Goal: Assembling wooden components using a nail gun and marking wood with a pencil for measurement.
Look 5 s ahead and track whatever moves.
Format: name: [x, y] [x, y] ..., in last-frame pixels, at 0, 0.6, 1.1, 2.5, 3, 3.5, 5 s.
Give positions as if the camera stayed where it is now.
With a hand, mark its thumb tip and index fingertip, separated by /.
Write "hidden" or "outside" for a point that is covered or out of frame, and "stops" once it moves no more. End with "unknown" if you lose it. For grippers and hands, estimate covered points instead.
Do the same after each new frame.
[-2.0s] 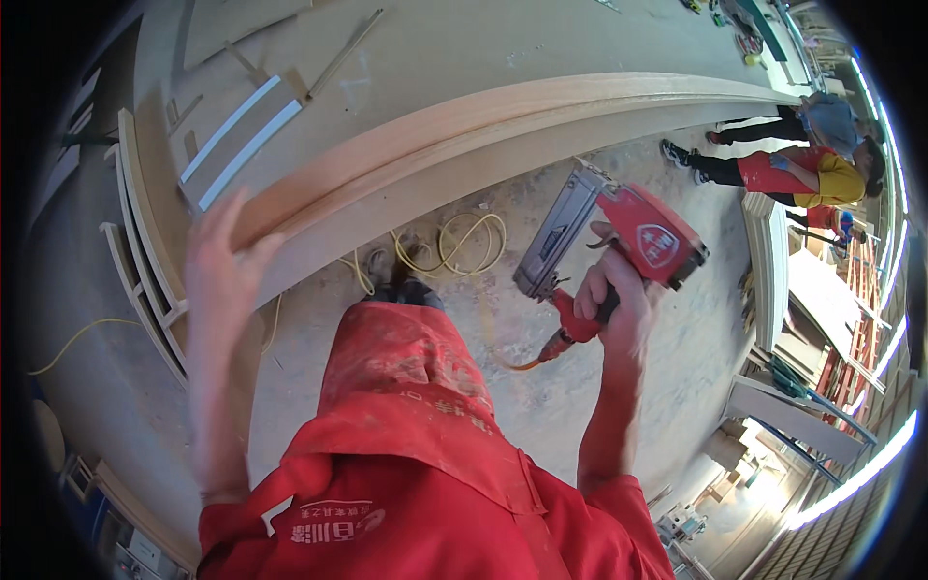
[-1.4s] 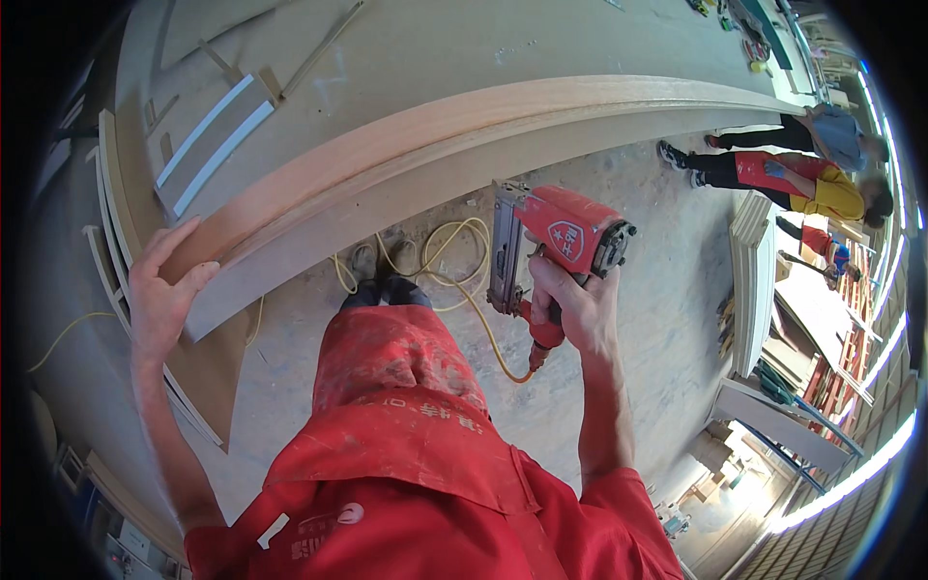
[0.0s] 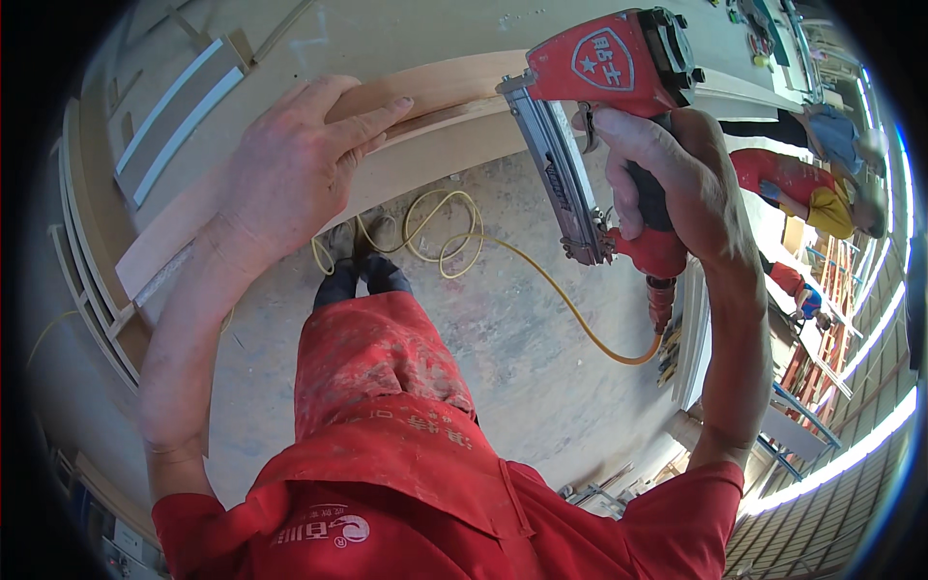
red pneumatic nail gun: [606, 116] [603, 112] [582, 118] [532, 132] [443, 160] [440, 168] [282, 234]
long wooden board assembly with edge strip: [471, 90] [463, 87] [450, 94] [396, 112] [337, 136] [327, 138] [231, 195]
left hand: [362, 142]/[403, 103] [360, 144]/[401, 107] [370, 142]/[406, 105] [212, 220]/[219, 180] [165, 266]/[164, 236] [167, 267]/[166, 236] [164, 274]/[162, 249]
right hand: [610, 112]/[624, 205] [604, 112]/[622, 196] [579, 123]/[605, 201] [514, 138]/[537, 179] [427, 155]/[483, 257] [426, 162]/[482, 260] [259, 269]/[325, 294]

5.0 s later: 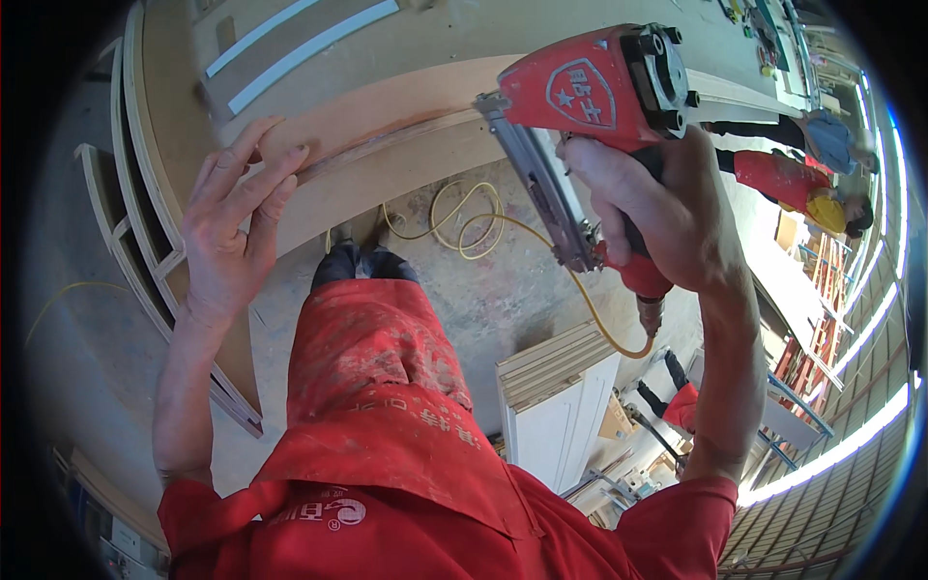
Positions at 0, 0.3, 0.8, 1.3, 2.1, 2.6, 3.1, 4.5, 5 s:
red pneumatic nail gun: [587, 133] [564, 131] [566, 129] [545, 129] [520, 137] [577, 151] [496, 138] [387, 152] [369, 155]
long wooden board assembly with edge strip: [471, 96] [445, 99] [439, 98] [422, 101] [422, 101] [426, 103] [394, 114] [365, 115] [373, 114]
left hand: [283, 183]/[302, 146] [285, 181]/[304, 144] [288, 184]/[308, 147] [295, 193]/[287, 111] [315, 172]/[307, 82] [337, 171]/[336, 97] [334, 170]/[335, 95] [325, 175]/[318, 87] [328, 177]/[322, 94]
right hand: [583, 149]/[586, 190] [556, 147]/[564, 191] [559, 148]/[572, 199] [538, 151]/[555, 172] [514, 166]/[511, 161] [573, 177]/[566, 176] [495, 165]/[491, 152] [389, 183]/[394, 170] [364, 194]/[378, 172]

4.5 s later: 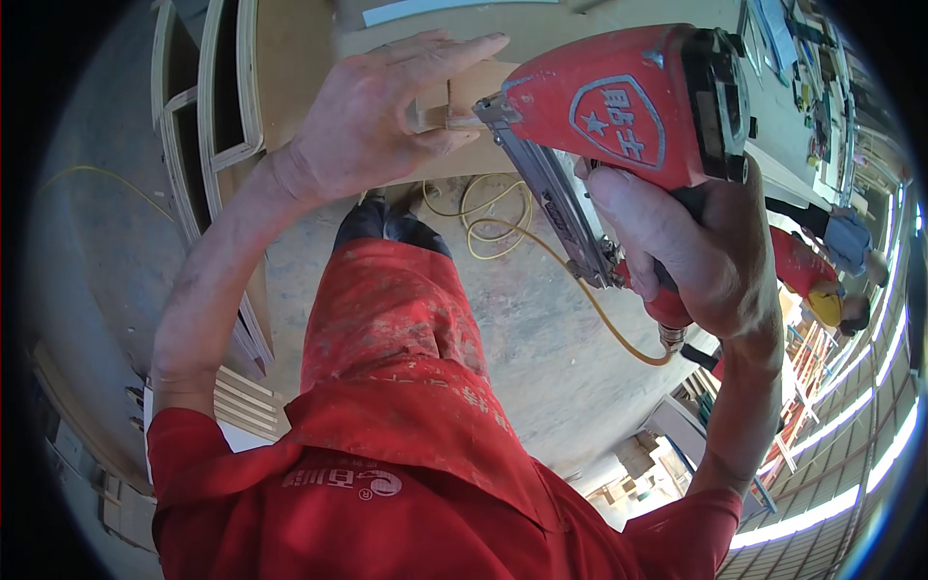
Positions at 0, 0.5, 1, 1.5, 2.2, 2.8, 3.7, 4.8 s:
red pneumatic nail gun: [606, 148] [608, 145] [614, 148] [606, 154] [482, 281] [481, 264] [542, 317] [624, 272]
long wooden board assembly with edge strip: [486, 84] [484, 85] [490, 84] [493, 83] [680, 126] [680, 126] [680, 126] [748, 127]
left hand: [459, 127]/[506, 43] [457, 130]/[499, 50] [448, 130]/[487, 52] [464, 131]/[509, 33] [455, 141]/[420, 57] [548, 135]/[593, 78] [732, 129]/[761, 107] [765, 155]/[781, 143]
right hand: [614, 178]/[591, 163] [596, 178]/[581, 158] [596, 185]/[582, 159] [588, 186]/[578, 170] [482, 324]/[496, 310] [497, 304]/[498, 300] [558, 331]/[548, 340] [638, 282]/[626, 292]

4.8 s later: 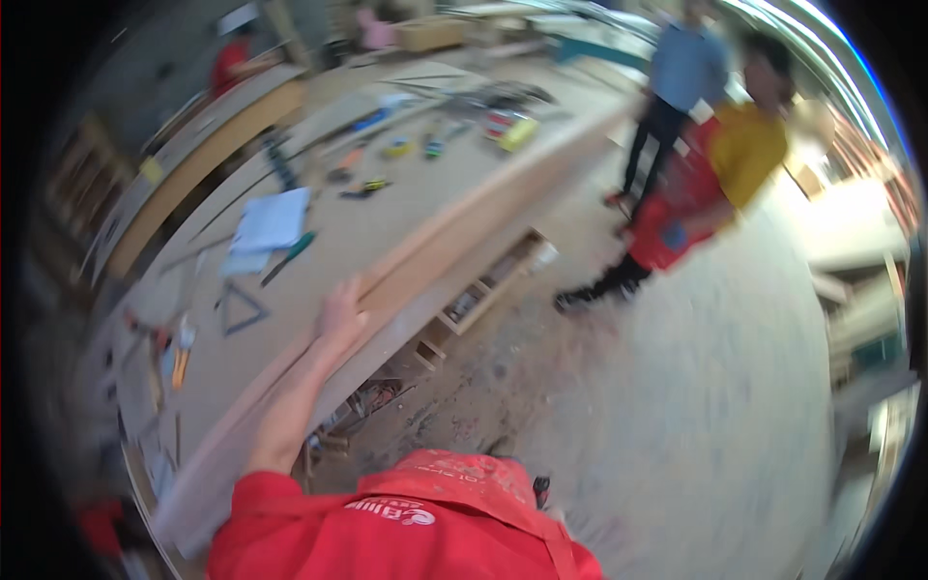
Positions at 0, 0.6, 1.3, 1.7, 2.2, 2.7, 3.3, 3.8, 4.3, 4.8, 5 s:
red pneumatic nail gun: [541, 492] [564, 409] [558, 402] [555, 402] hidden hidden [415, 485] stops
long wooden board assembly with edge strip: [384, 287] [383, 304] [376, 342] [397, 319] [309, 338] [309, 338] [290, 403] [309, 398] [179, 509] outside outside
yellow air hose: [424, 523] [424, 523] [424, 523] [598, 391] [349, 563] outside [272, 568] [288, 564] [268, 569] outside outside
left hand: [363, 314]/[356, 277] [392, 303]/[383, 270] [393, 308]/[376, 280] [394, 302]/[384, 270] [472, 518]/[457, 502] outside/[449, 577] [348, 568]/[340, 559] [215, 547]/[202, 533] outside outside outside
right hand: [525, 508]/[538, 518] [572, 433]/[578, 436] [593, 401]/[597, 405] [605, 411]/[612, 414] [507, 385]/[513, 384] [277, 378]/[265, 348] [260, 441]/[258, 409] [252, 457]/[254, 421] [206, 506]/[187, 490] outside outside

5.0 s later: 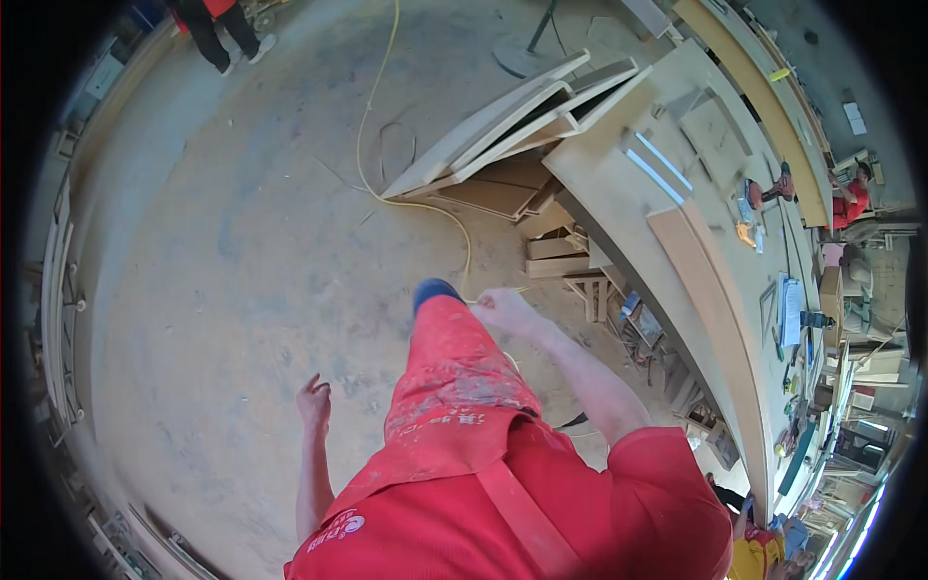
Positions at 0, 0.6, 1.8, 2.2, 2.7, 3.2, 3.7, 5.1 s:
yellow air hose: [467, 268] [364, 172] [367, 24] outside outside outside stops
left hand: [327, 390]/[319, 375] [270, 297]/[270, 283] [262, 89]/[268, 89] outside outside outside outside outside
right hand: [472, 311]/[478, 307] [438, 319]/[444, 329] [349, 153]/[353, 162] [359, 43]/[362, 53] outside outside outside outside

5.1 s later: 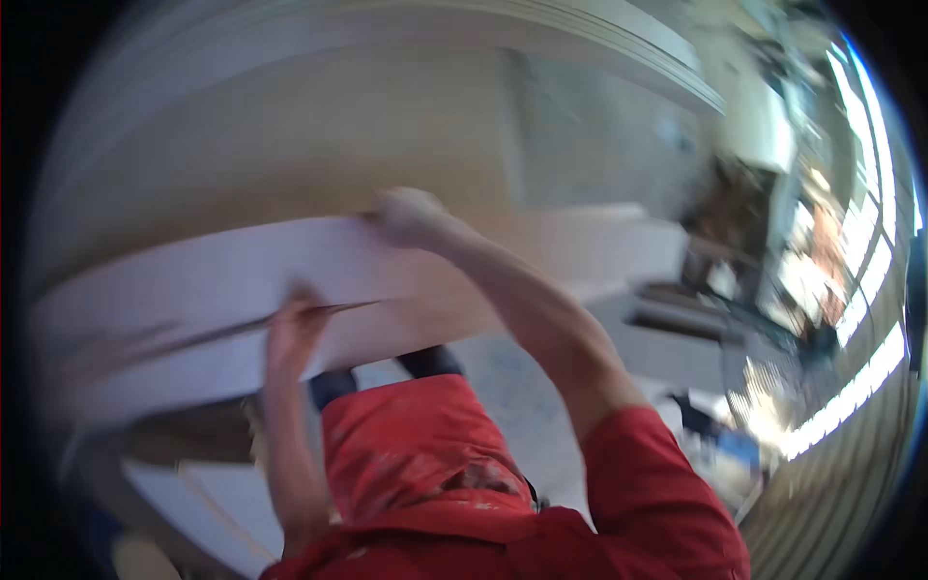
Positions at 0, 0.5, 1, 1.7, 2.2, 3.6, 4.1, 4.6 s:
long flat wooden plank: [348, 261] [228, 418] [392, 490] [252, 465] [310, 498] [551, 492] [609, 477] [647, 459]
left hand: [294, 300]/[300, 300] [178, 395]/[176, 390] [201, 401]/[209, 397] [307, 435]/[320, 432] [297, 482]/[309, 485] [477, 496]/[491, 499] [570, 459]/[579, 459] [611, 450]/[618, 448]
right hand: [364, 220]/[377, 222] [415, 419]/[444, 412] [445, 497]/[449, 488] [477, 431]/[474, 418] [482, 466]/[480, 456] [563, 495]/[564, 491] [618, 476]/[621, 473] [656, 456]/[657, 453]

